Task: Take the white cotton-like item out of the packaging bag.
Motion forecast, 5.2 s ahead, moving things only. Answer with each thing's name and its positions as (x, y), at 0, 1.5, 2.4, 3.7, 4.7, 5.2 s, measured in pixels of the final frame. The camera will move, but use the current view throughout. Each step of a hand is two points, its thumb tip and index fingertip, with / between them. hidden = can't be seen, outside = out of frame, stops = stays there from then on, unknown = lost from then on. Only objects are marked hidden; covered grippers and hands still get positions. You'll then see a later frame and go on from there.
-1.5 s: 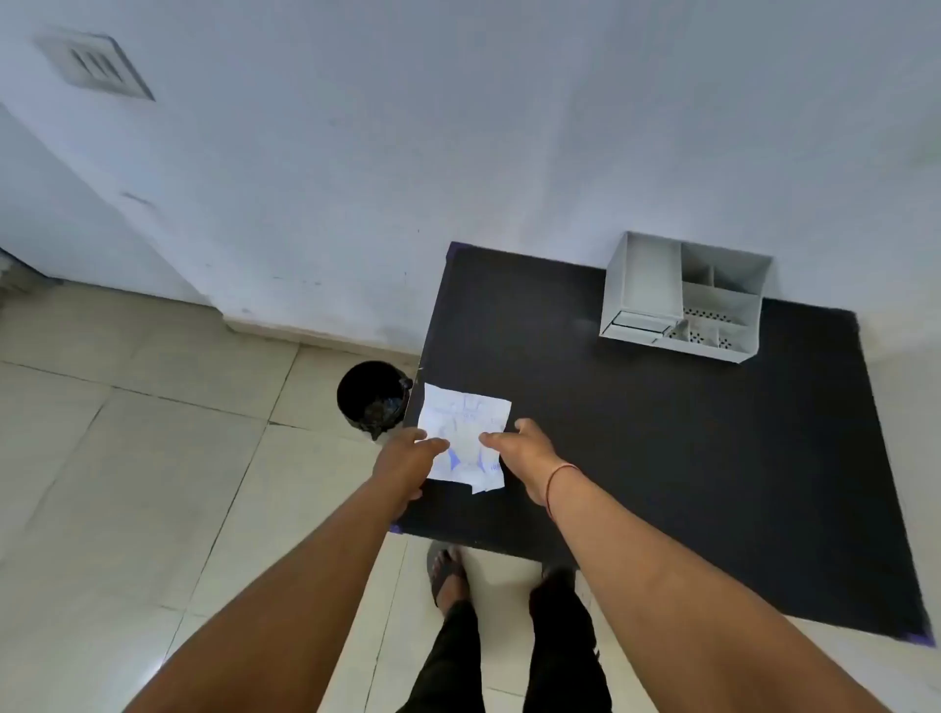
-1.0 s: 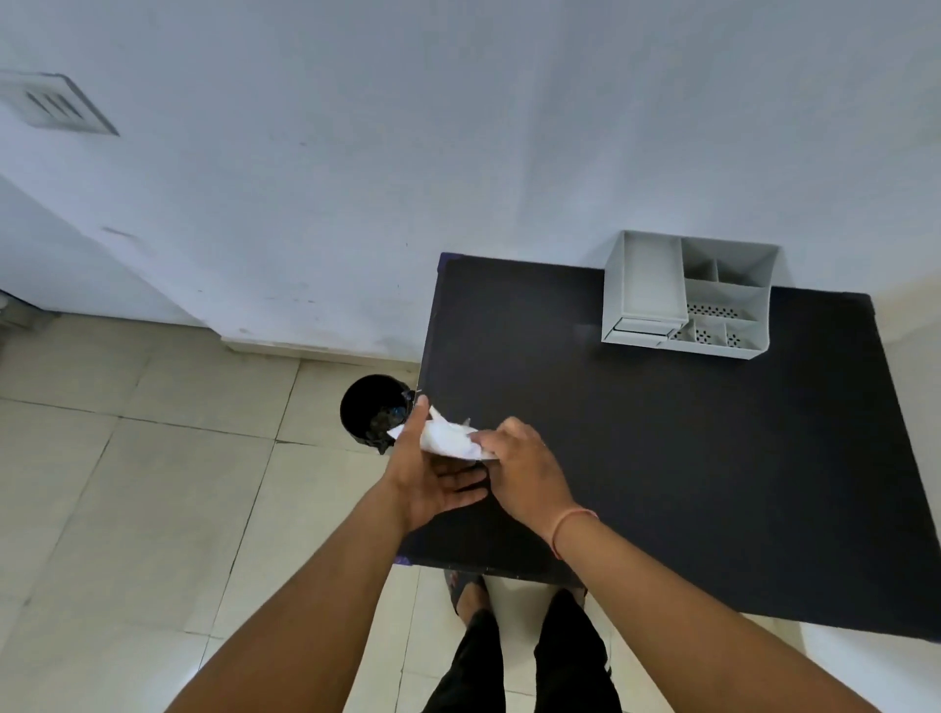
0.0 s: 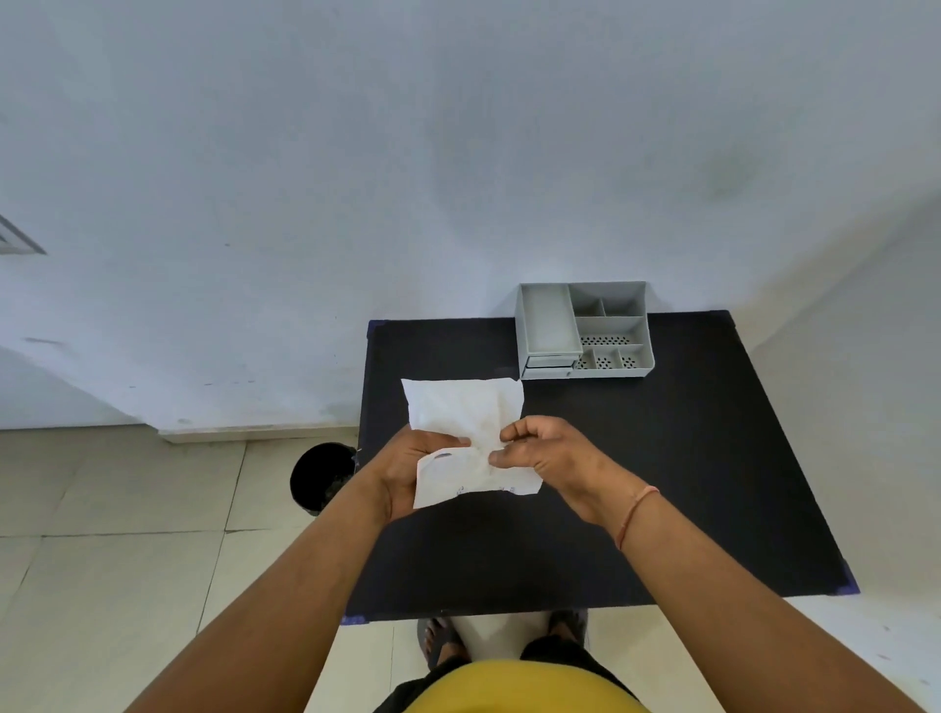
white packaging bag with blue print: (468, 437) (584, 414) (590, 494) (588, 450) (546, 460) (594, 479)
left hand: (475, 438)/(475, 417) (563, 397)/(567, 406) (579, 491)/(585, 458) (543, 411)/(552, 397) (594, 461)/(631, 409) (652, 424)/(656, 375)
right hand: (494, 465)/(499, 450) (635, 424)/(626, 413) (617, 459)/(605, 454) (636, 495)/(624, 484) (591, 479)/(572, 460) unknown

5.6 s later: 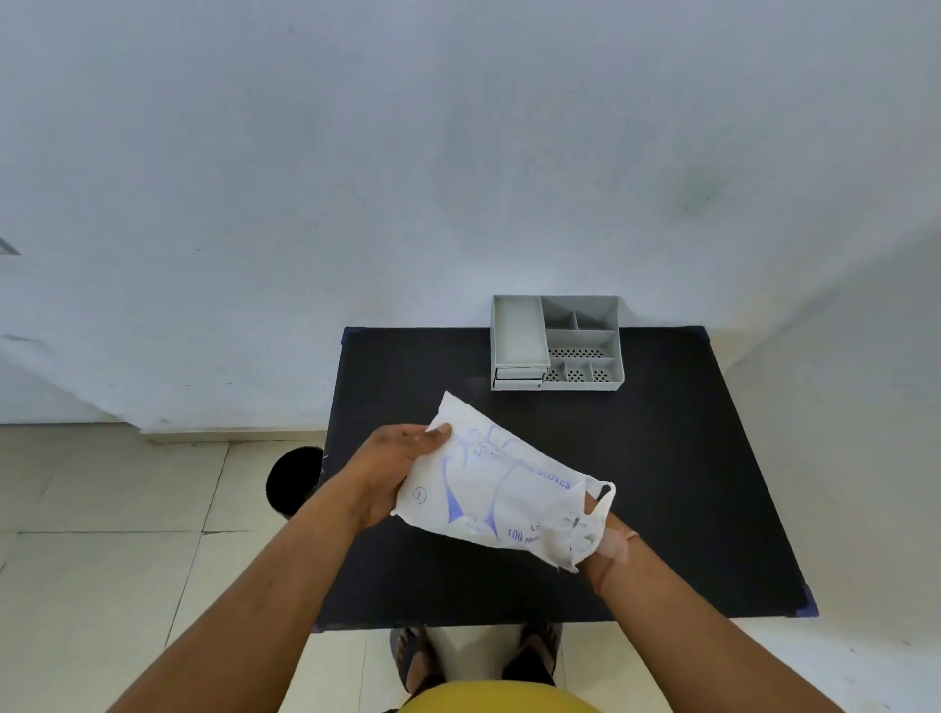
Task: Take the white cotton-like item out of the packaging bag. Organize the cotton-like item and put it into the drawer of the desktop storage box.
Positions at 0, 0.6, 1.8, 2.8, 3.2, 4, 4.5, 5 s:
white packaging bag with blue print: (497, 487) (416, 491) (409, 514) stops
white cotton-like item: hidden (532, 514) (550, 492) (594, 494) (590, 504) (565, 438) stops
left hand: (442, 430)/(452, 450) (363, 454)/(370, 463) (534, 419)/(567, 458) (560, 433)/(609, 462) (592, 474)/(590, 468) (561, 431)/(564, 422) (569, 448)/(555, 418) (564, 448)/(547, 420)
right hand: (553, 495)/(530, 486) (552, 516)/(549, 493) (587, 467)/(573, 462) (603, 467)/(584, 461) (605, 472)/(590, 466) (608, 437)/(620, 386) (626, 466)/(636, 430) (605, 463)/(630, 409)

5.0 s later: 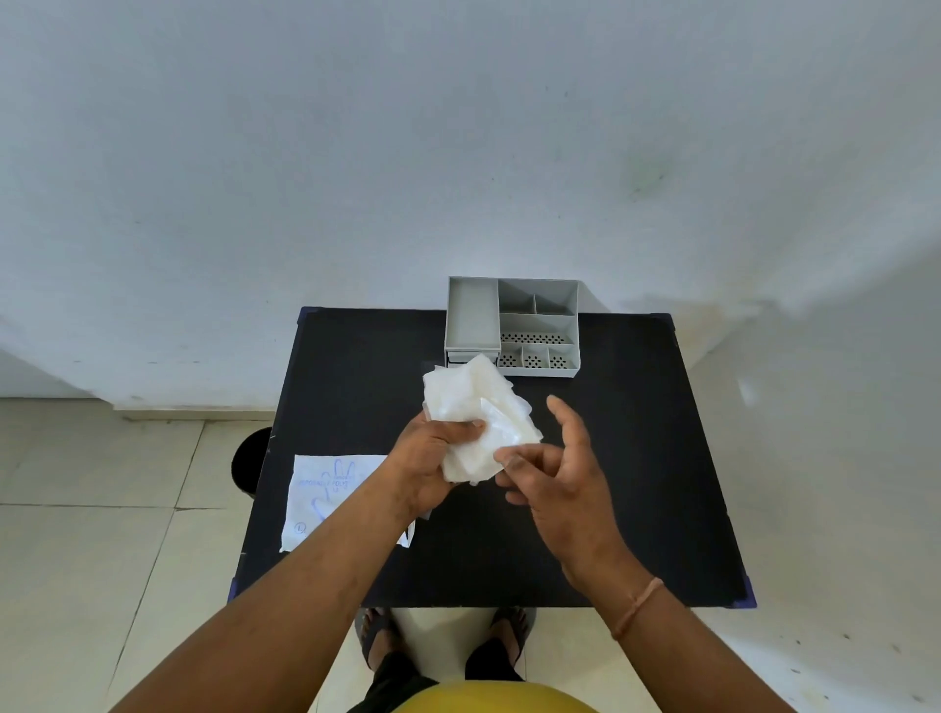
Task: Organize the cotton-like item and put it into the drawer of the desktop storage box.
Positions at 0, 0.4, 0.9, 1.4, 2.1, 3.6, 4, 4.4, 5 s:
white cotton-like item: (479, 418) (483, 434) (520, 440) (548, 433) (513, 411) (521, 368) (517, 360) stops
left hand: (484, 433)/(476, 404) (493, 450)/(490, 420) (526, 444)/(523, 422) (541, 413)/(537, 397) (491, 413)/(491, 397) (472, 353)/(478, 359) (465, 370)/(470, 372) (461, 362)/(467, 366) (461, 362)/(463, 364)
right hand: (509, 448)/(544, 394) (516, 449)/(515, 402) (531, 451)/(532, 445) (573, 429)/(562, 420) (585, 387)/(539, 394) (520, 385)/(526, 372) (518, 374)/(524, 365) stops

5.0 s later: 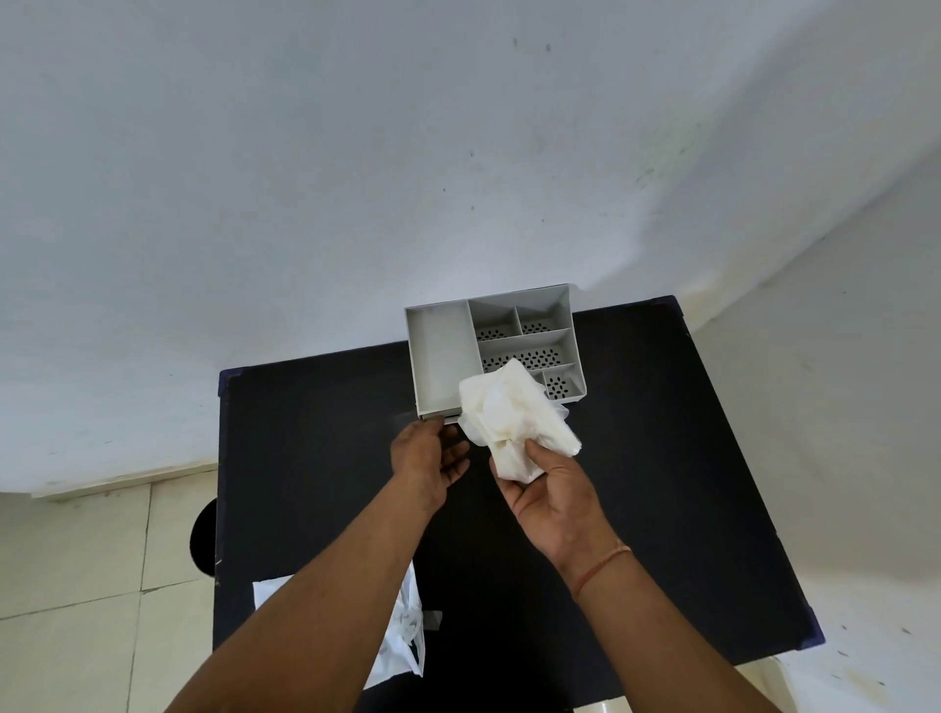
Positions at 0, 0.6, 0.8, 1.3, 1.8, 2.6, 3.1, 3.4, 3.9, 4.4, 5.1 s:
white cotton-like item: (515, 418) (516, 414) (520, 416) (527, 421) (499, 455) (463, 443) (455, 444) (457, 441) (456, 443) (460, 441) (456, 422)
small gray storage box drawer: (443, 416) (441, 416) (442, 416) (449, 422) (448, 433) (454, 444) (456, 447) (456, 450) (459, 449) (462, 447) (458, 426)
left hand: (442, 423)/(445, 421) (447, 425)/(452, 422) (451, 419)/(452, 418) (458, 434)/(461, 434) (453, 466)/(459, 470) (427, 462)/(429, 454) (434, 475)/(423, 448) (435, 483)/(429, 468) (434, 479)/(440, 456) (464, 484)/(442, 439) (434, 445)/(429, 431)
right hand: (522, 442)/(522, 421) (524, 440)/(524, 420) (528, 442)/(528, 422) (535, 446)/(534, 426) (499, 479)/(499, 456) (486, 462)/(492, 452) (476, 453)/(490, 447) (477, 441)/(492, 437) (472, 461)/(483, 427) (488, 491)/(488, 439) (487, 439)/(488, 427)

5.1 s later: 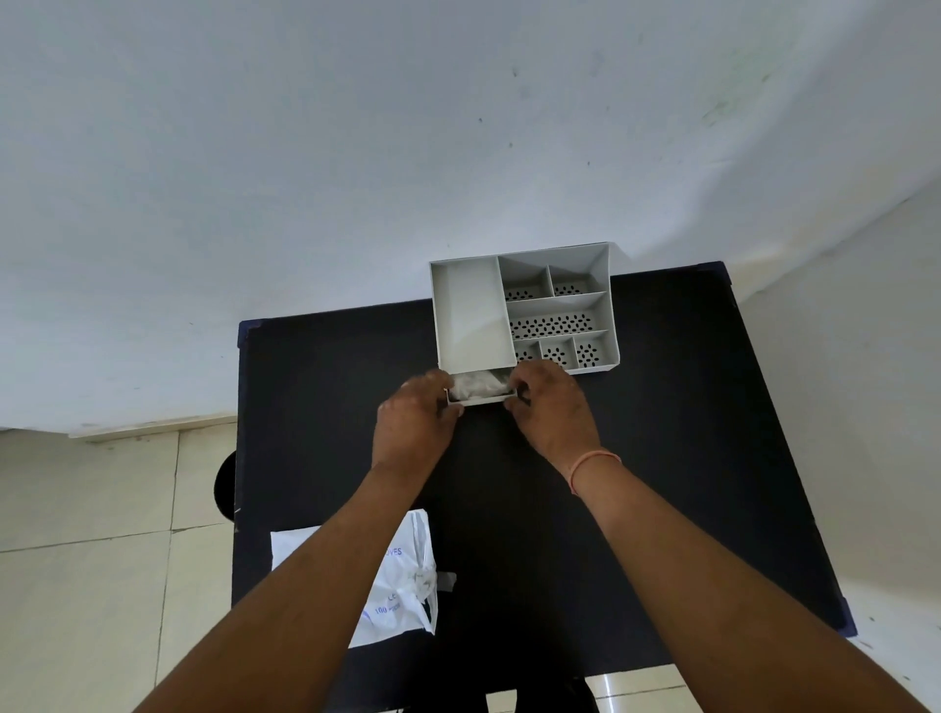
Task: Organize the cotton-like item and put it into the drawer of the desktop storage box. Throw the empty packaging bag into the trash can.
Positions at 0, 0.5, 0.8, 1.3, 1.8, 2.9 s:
white packaging bag with blue print: (375, 581) (375, 581) (375, 581) (375, 581) (339, 682) outside
left hand: (455, 408)/(450, 392) (446, 381)/(441, 389) (441, 383)/(421, 385) (359, 504)/(346, 498) (382, 614)/(343, 573) outside
right hand: (511, 404)/(513, 392) (510, 375)/(521, 372) (509, 369)/(522, 364) (413, 524)/(424, 479) (365, 609)/(356, 620) outside

